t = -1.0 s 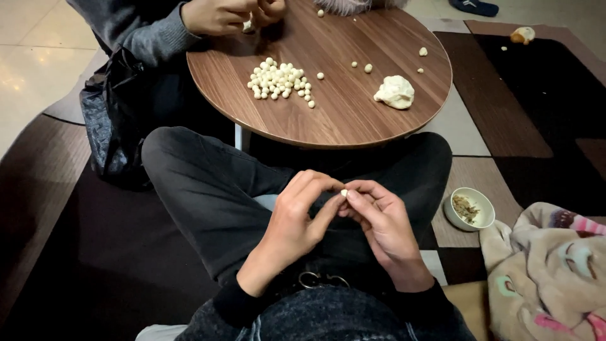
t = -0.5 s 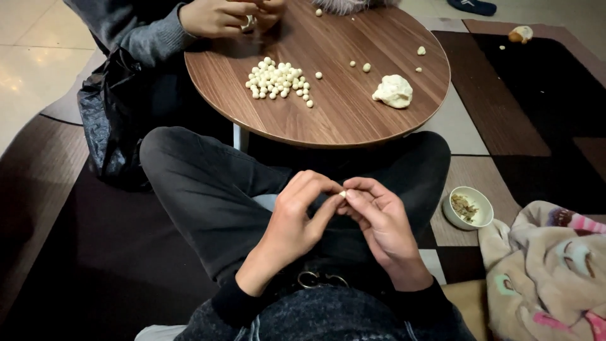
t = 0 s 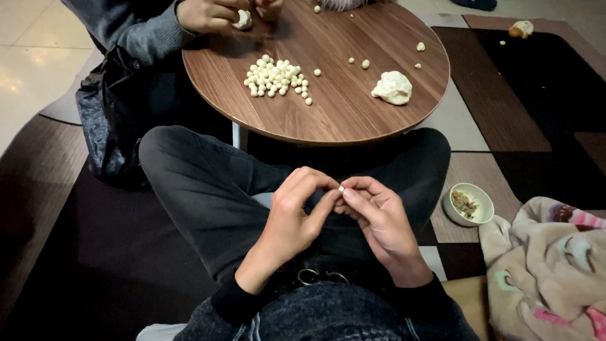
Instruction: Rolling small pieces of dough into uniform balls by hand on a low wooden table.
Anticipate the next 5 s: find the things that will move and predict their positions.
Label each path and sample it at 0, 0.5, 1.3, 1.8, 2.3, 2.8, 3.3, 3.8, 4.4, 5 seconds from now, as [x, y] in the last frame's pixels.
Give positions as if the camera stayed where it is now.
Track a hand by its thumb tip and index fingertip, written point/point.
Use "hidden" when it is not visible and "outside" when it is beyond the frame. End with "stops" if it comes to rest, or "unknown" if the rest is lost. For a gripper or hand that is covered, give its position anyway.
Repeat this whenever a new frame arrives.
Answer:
right hand: [349, 192]/[344, 184] [349, 190]/[341, 184] [350, 193]/[344, 184] [346, 194]/[344, 184] [350, 192]/[345, 184] [349, 193]/[343, 184] [349, 193]/[344, 185] [346, 194]/[343, 183] [350, 189]/[344, 180] [343, 183]/[335, 170]

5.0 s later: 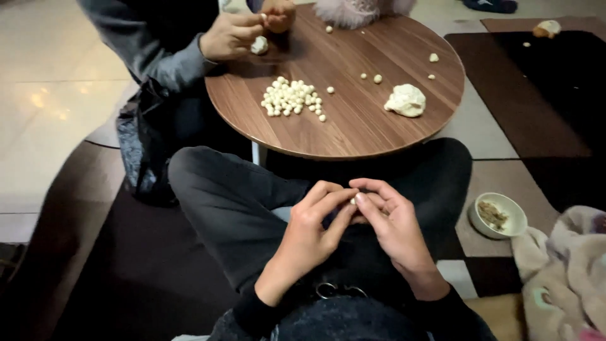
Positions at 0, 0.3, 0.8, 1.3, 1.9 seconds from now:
small white dough ball: [353, 201] [314, 157] [264, 102] hidden hidden
left hand: [352, 207]/[358, 194] [286, 145]/[284, 157] [260, 112]/[260, 107] [285, 109]/[287, 96] [395, 111]/[394, 106]
right hand: [359, 196]/[350, 183] [355, 189]/[345, 180] [358, 190]/[347, 184] [398, 161]/[391, 151] [401, 121]/[405, 97]

